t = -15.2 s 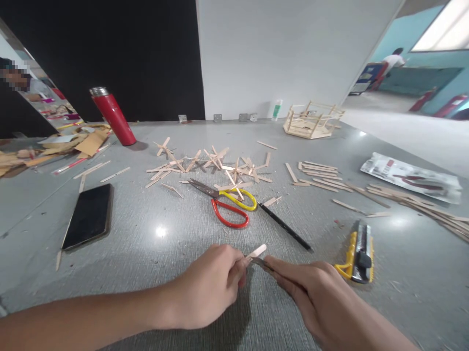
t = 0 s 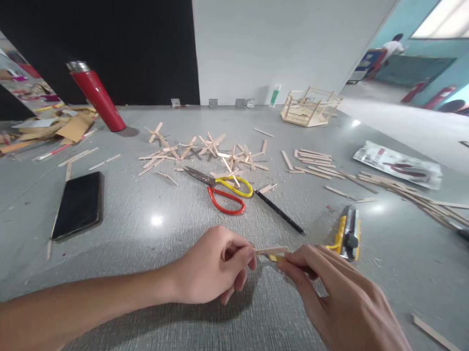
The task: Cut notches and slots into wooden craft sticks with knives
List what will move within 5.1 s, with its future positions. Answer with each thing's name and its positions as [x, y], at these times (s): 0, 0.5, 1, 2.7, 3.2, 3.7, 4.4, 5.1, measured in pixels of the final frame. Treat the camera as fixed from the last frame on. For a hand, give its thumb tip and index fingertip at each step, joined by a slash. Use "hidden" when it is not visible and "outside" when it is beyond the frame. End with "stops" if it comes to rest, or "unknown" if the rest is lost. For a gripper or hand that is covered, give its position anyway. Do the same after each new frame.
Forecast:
slim craft knife: [276, 258] [276, 260] [292, 251] hidden hidden [283, 259] [276, 262] [294, 256]
left hand: [259, 248]/[252, 275] [259, 249]/[252, 276] [257, 242]/[253, 267] [260, 249]/[262, 270] [261, 260]/[244, 289] [260, 253]/[254, 279] [256, 256]/[250, 277] [270, 249]/[278, 262]
right hand: [289, 260]/[290, 276] [284, 258]/[292, 278] [312, 265]/[294, 252] unknown

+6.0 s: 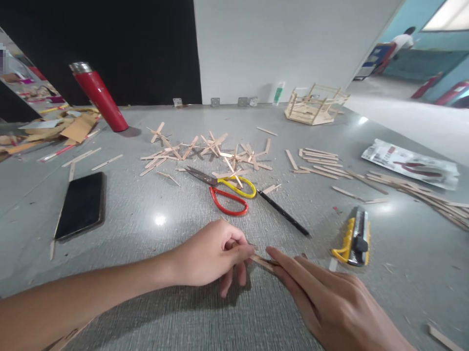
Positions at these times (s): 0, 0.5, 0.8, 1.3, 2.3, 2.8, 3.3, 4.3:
slim craft knife: [273, 262] [269, 267] [276, 259] [263, 260] [261, 259] [264, 258] [264, 258] [280, 265]
left hand: [264, 254]/[248, 269] [262, 248]/[241, 276] [254, 250]/[245, 273] [253, 249]/[241, 274] [252, 250]/[240, 273] [253, 252]/[241, 273] [253, 250]/[241, 271] [262, 260]/[259, 286]
right hand: [293, 279]/[269, 252] [279, 273]/[271, 275] [285, 270]/[268, 253] [305, 280]/[264, 254] [313, 285]/[270, 255] [321, 289]/[272, 257] [318, 284]/[269, 256] [289, 268]/[277, 256]

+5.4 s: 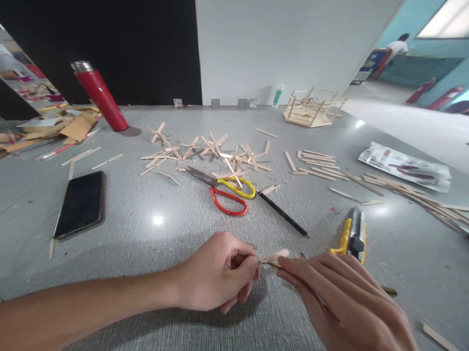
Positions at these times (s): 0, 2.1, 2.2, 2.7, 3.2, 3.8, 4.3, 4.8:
slotted wooden craft stick: [269, 258] [283, 278] [283, 275] [282, 270] [267, 246] [256, 261] stops
slim craft knife: [277, 266] hidden [371, 285] [355, 277] [301, 252] [267, 265] [265, 267] [262, 266]
left hand: [259, 263]/[252, 287] [263, 277]/[270, 286] [263, 274]/[263, 280] [281, 264]/[279, 284] [265, 244]/[260, 259] [255, 255]/[248, 267] stops

